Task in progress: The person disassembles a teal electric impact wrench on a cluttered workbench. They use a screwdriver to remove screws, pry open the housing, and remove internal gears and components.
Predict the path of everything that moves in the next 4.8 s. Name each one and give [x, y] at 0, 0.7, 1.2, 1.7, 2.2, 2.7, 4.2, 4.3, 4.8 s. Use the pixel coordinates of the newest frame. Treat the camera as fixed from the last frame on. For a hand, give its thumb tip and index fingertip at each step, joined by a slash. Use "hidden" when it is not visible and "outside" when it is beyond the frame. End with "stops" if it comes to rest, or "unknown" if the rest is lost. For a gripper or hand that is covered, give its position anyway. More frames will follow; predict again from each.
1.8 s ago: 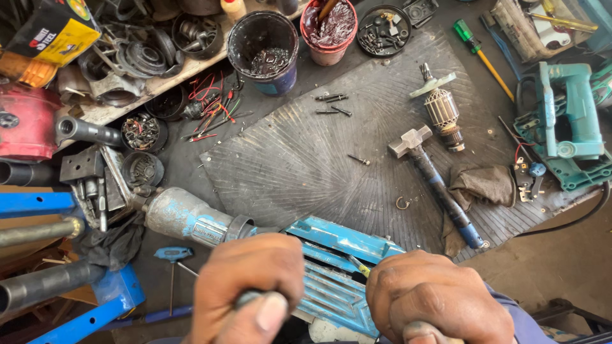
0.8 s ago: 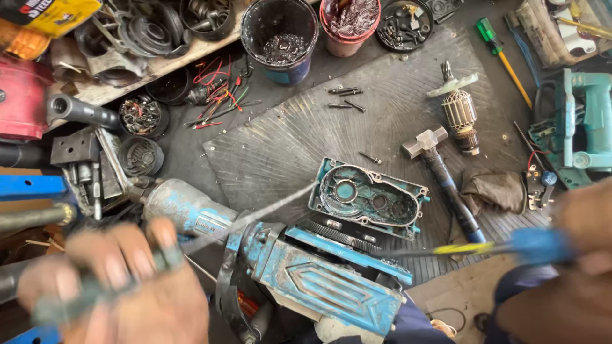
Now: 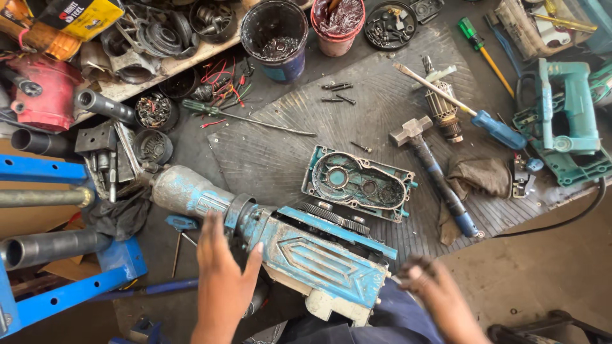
teal and grey power tool body: [275, 241] [269, 249] [274, 238] [277, 236] [278, 244] [279, 239] [263, 245] stops
left hand: [259, 246]/[215, 212] [245, 266]/[223, 240] [244, 266]/[222, 240] [237, 268]/[213, 249] [285, 281]/[260, 206] [281, 269]/[281, 187] [277, 269]/[269, 191] [276, 270]/[271, 183] [273, 268]/[263, 185]
right hand: [415, 268]/[408, 258] [367, 290]/[363, 261] [372, 280]/[382, 227] [376, 281]/[383, 203] [382, 264]/[396, 183] [392, 264]/[389, 175] [385, 284]/[394, 207] [383, 276]/[398, 202] [380, 281]/[394, 193]

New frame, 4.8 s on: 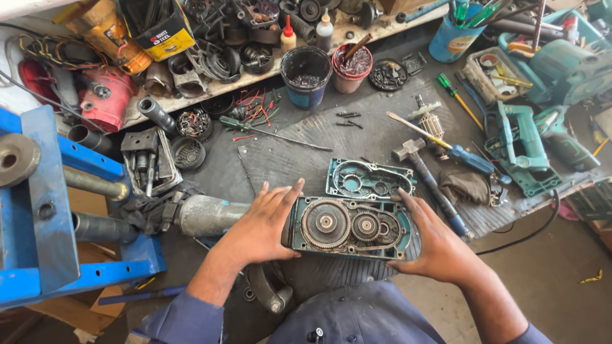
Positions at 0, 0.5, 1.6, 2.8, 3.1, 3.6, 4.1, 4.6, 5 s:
teal and grey power tool body: [298, 225] [297, 218] [317, 218] [310, 218] [305, 221] [309, 227] [298, 222] [291, 221] [291, 221]
left hand: [297, 259]/[298, 179] [291, 253]/[296, 167] [327, 248]/[300, 211] [316, 240]/[292, 211] [292, 224]/[322, 194] [298, 237]/[337, 202] [302, 200]/[255, 218] [273, 240]/[259, 246] [313, 261]/[289, 228]
right hand: [393, 267]/[403, 189] [384, 257]/[396, 184] [419, 265]/[422, 203] [443, 234]/[440, 201] [444, 234]/[440, 203] [440, 233]/[434, 205] [440, 236]/[433, 215] [398, 247]/[404, 215] [364, 246]/[361, 200]

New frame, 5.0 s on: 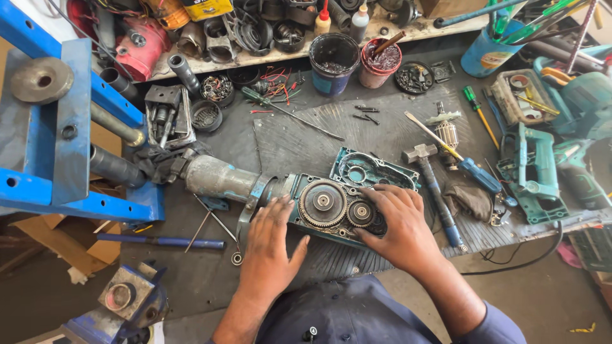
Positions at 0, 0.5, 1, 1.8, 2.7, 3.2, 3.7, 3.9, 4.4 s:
blue-handled screwdriver with yellow-banded shaft: [460, 159] [460, 159] [460, 159] [460, 159] [460, 159] [460, 159] [446, 158] [446, 159] [461, 165]
left hand: [306, 238]/[289, 200] [307, 235]/[283, 194] [315, 239]/[287, 192] [319, 236]/[289, 189] [312, 234]/[276, 190] [289, 225]/[281, 192] [295, 140]/[278, 143] [284, 109]/[284, 100] [277, 104]/[278, 104]
right hand: [359, 234]/[364, 188] [364, 233]/[379, 185] [362, 236]/[361, 184] [365, 235]/[368, 201] [400, 205]/[391, 195] [420, 186]/[411, 193] [451, 173]/[464, 162] [447, 173]/[459, 160] [462, 179]/[470, 164]

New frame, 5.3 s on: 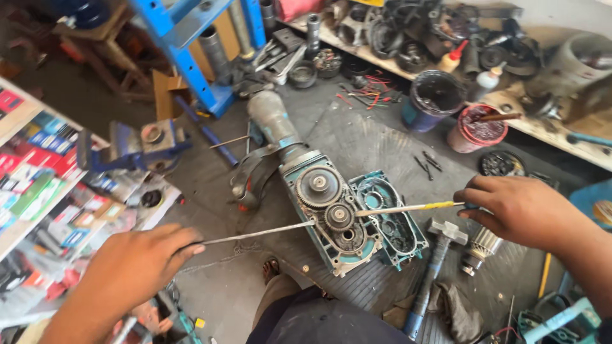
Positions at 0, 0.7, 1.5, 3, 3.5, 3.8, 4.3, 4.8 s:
long green-handled screwdriver: [229, 239] [251, 244] [243, 244] [259, 261] [250, 248] stops
blue-handled screwdriver with yellow-banded shaft: [449, 204] [438, 196] [435, 194] [433, 203] [431, 196] stops
left hand: [199, 254]/[192, 239] [226, 256]/[218, 251] [222, 253]/[199, 252] [243, 264]/[222, 266] [229, 261]/[205, 260] [230, 261]/[206, 260] [237, 260]/[209, 265] [238, 257]/[212, 262]
right hand: [463, 220]/[459, 197] [444, 202]/[447, 189] [439, 204]/[449, 186] [440, 208]/[447, 194] [432, 205]/[443, 192] [434, 200]/[446, 184] stops

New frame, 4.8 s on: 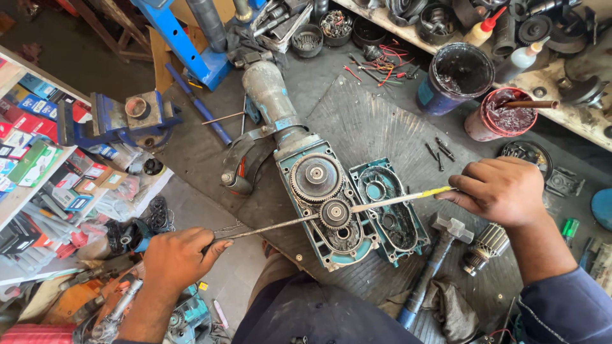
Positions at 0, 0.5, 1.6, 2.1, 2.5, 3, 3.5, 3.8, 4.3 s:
teal and grey power tool body: [306, 162] [306, 162] [306, 162] [300, 165] [296, 169] [293, 176] [291, 170] [311, 163] [308, 157]
long green-handled screwdriver: [244, 234] [242, 233] hidden [250, 257] [240, 258] [237, 255] [230, 242] [253, 227] [237, 193]
blue-handled screwdriver with yellow-banded shaft: [440, 191] [440, 190] [517, 116] [389, 168] [383, 203] [364, 237] [365, 231] [384, 225] [391, 241]
left hand: [229, 243]/[203, 248] [231, 241]/[202, 248] [242, 267]/[224, 274] [246, 265]/[232, 271] [235, 266]/[223, 271] [232, 263]/[212, 267] [216, 253]/[191, 256] [232, 238]/[205, 238] [220, 197]/[210, 189]
right hand: [441, 195]/[455, 184] [439, 193]/[454, 183] [453, 114]/[467, 102] [373, 197]/[395, 179] [362, 243]/[380, 212] [354, 259]/[369, 218] [347, 256]/[359, 233] [365, 253]/[372, 242] [337, 277]/[406, 228]

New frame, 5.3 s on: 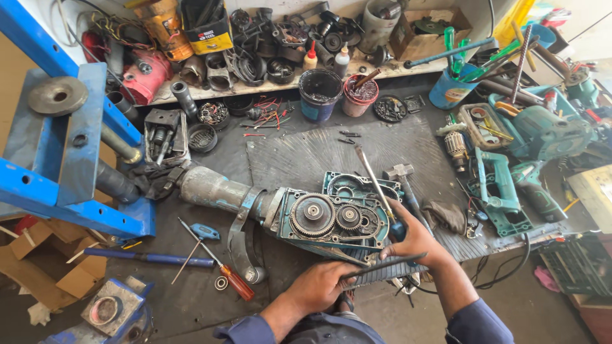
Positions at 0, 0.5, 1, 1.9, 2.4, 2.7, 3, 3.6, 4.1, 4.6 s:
teal and grey power tool body: [287, 212] [289, 212] [299, 209] [307, 212] [302, 214] [302, 214] [296, 214] [297, 214] [302, 208] [300, 202]
long green-handled screwdriver: [368, 269] [365, 281] [294, 166] [294, 156] stops
blue-handled screwdriver with yellow-banded shaft: [385, 205] [385, 209] [433, 209] [427, 177] stops
left hand: [353, 285]/[360, 274] [355, 282]/[362, 270] [285, 182]/[281, 171] [311, 251]/[331, 183] [300, 253]/[338, 190] [293, 253]/[329, 191] [293, 250]/[321, 186] [285, 246]/[314, 176] [294, 222]/[310, 149] [312, 180]/[306, 130]
right hand: [378, 261]/[380, 198] [377, 261]/[381, 197] [428, 211]/[440, 192] [366, 285]/[395, 202] [366, 271]/[392, 194] [370, 259]/[374, 196] [372, 262]/[382, 192] [363, 271]/[373, 201] [369, 248]/[371, 183] [377, 220]/[372, 170]

